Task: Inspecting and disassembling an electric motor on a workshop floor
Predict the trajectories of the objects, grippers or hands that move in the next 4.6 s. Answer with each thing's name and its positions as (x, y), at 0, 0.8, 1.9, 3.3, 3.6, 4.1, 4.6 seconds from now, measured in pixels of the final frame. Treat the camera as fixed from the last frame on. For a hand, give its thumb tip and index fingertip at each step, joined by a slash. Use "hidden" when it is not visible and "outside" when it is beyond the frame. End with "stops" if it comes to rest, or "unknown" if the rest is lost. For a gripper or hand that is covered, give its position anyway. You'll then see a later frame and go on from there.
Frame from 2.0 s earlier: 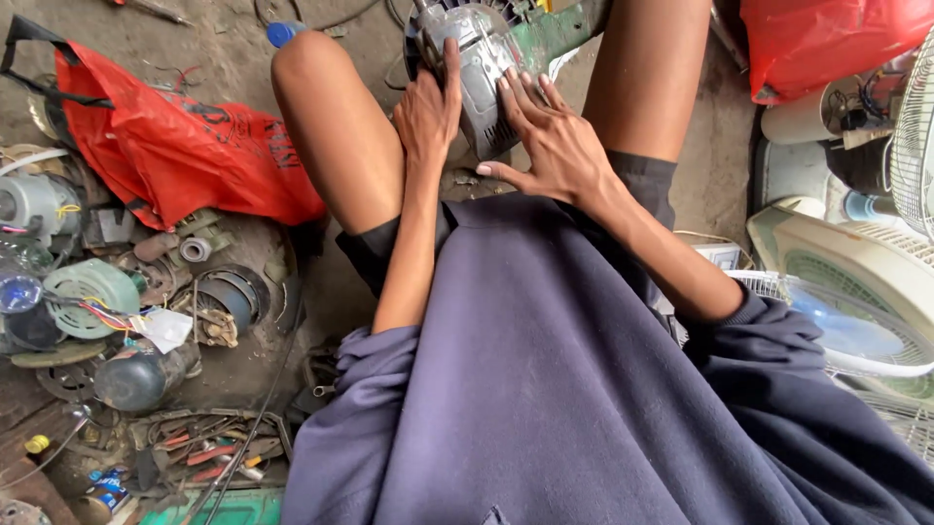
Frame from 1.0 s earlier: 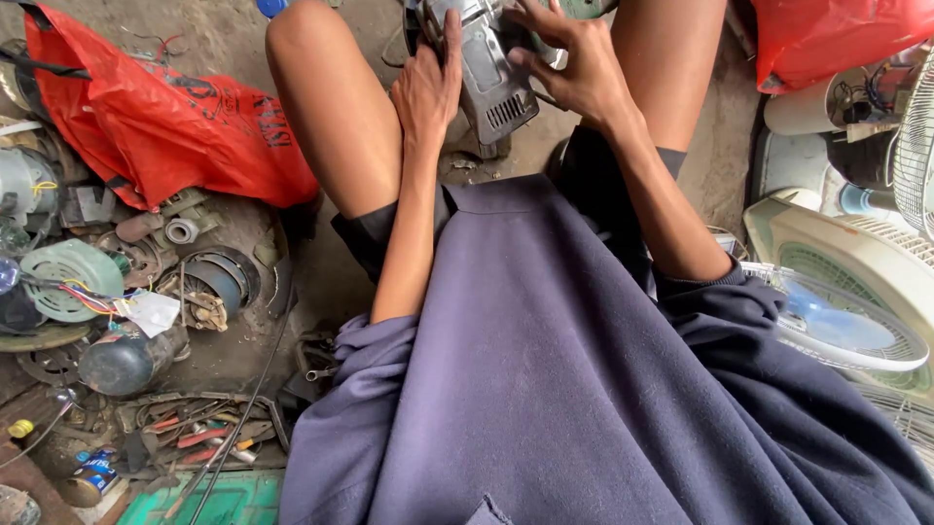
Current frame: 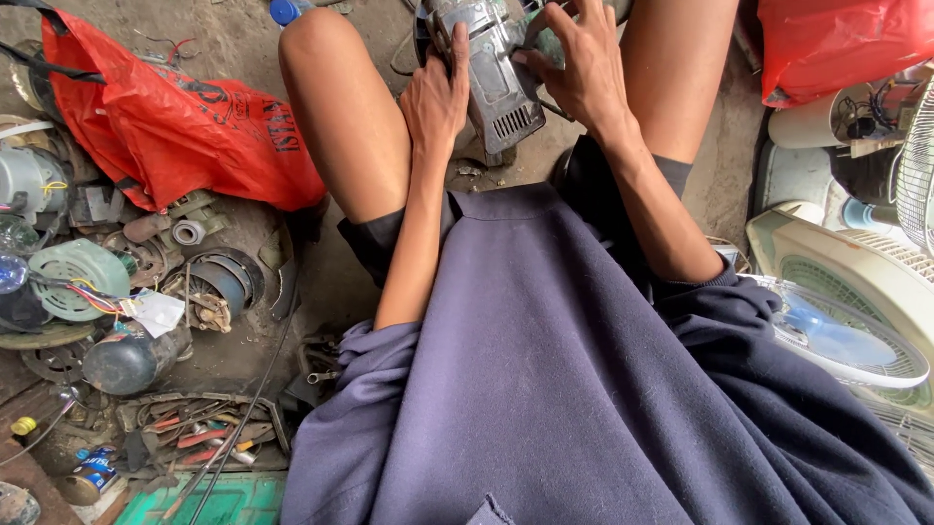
left hand: (465, 39)/(458, 87) (517, 138)/(521, 125) (506, 165)/(497, 161) (498, 149)/(496, 136) (463, 120)/(459, 104) (445, 93)/(424, 75) (448, 86)/(420, 70)
right hand: (515, 53)/(532, 32) (531, 147)/(542, 125) (534, 120)/(538, 111) (511, 153)/(518, 113) (516, 70)/(531, 55) (504, 125)/(514, 72) (496, 124)/(517, 60)

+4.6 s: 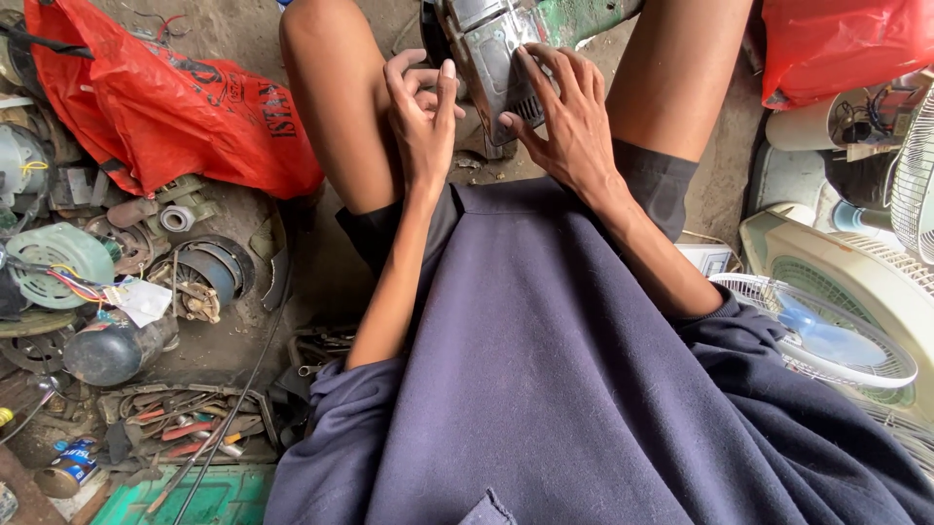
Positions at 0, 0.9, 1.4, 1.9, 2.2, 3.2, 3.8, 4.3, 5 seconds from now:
left hand: (451, 73)/(421, 55) (460, 49)/(433, 42) (464, 56)/(436, 45) (516, 84)/(445, 51) (515, 115)/(447, 48) (518, 111)/(457, 55) (522, 108)/(449, 52) (528, 109)/(454, 61) (527, 106)/(450, 52)
right hand: (499, 115)/(523, 48) (498, 128)/(529, 49) (497, 126)/(522, 51) (482, 128)/(517, 42) (486, 151)/(524, 40) (503, 143)/(530, 59) (500, 132)/(524, 60) stops

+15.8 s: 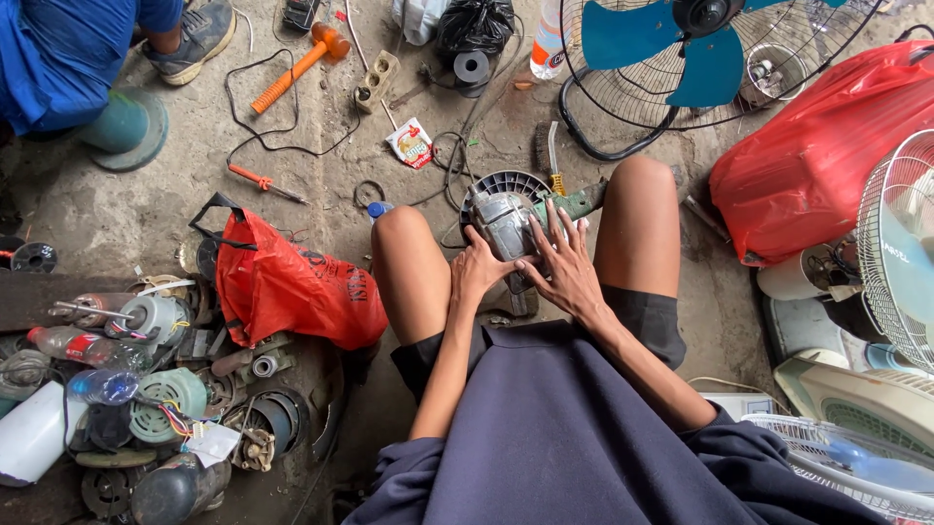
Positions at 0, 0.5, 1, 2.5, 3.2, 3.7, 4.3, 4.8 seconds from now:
left hand: (532, 260)/(473, 231) (531, 258)/(473, 230) (529, 259)/(475, 231) (526, 258)/(466, 228) (524, 263)/(464, 232) (522, 258)/(463, 225) (520, 250)/(460, 222) (516, 247)/(459, 226)
right hand: (516, 263)/(527, 217) (519, 263)/(527, 219) (517, 261)/(526, 226) (512, 269)/(526, 231) (511, 269)/(523, 235) (508, 266)/(522, 228) (507, 256)/(518, 228) (503, 248)/(514, 230)

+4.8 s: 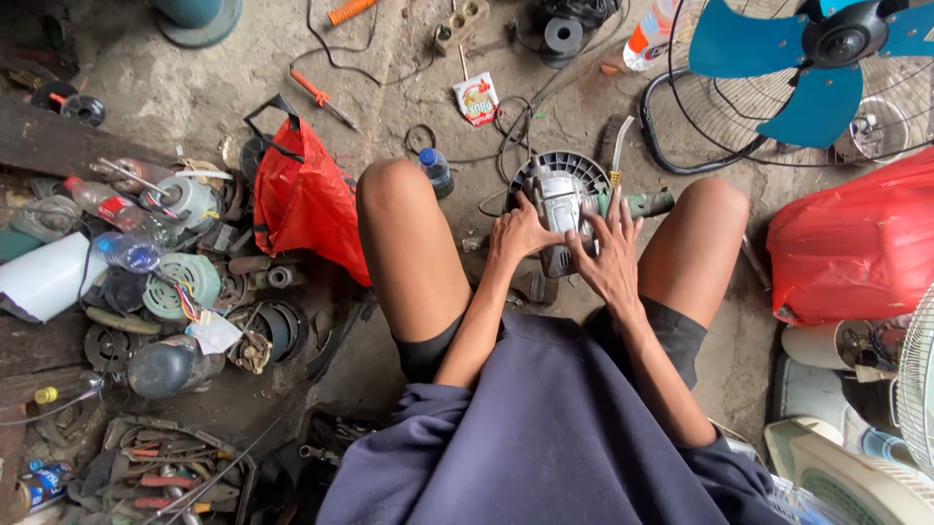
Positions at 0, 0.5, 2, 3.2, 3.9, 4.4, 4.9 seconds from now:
left hand: (573, 240)/(519, 202) (564, 198)/(523, 211) (558, 201)/(526, 212) (570, 204)/(533, 210) stops
right hand: (565, 237)/(578, 223) (561, 246)/(580, 226) (553, 256)/(581, 218) (561, 259)/(592, 223) (557, 259)/(589, 221) (558, 256)/(590, 222) (558, 264)/(589, 225)

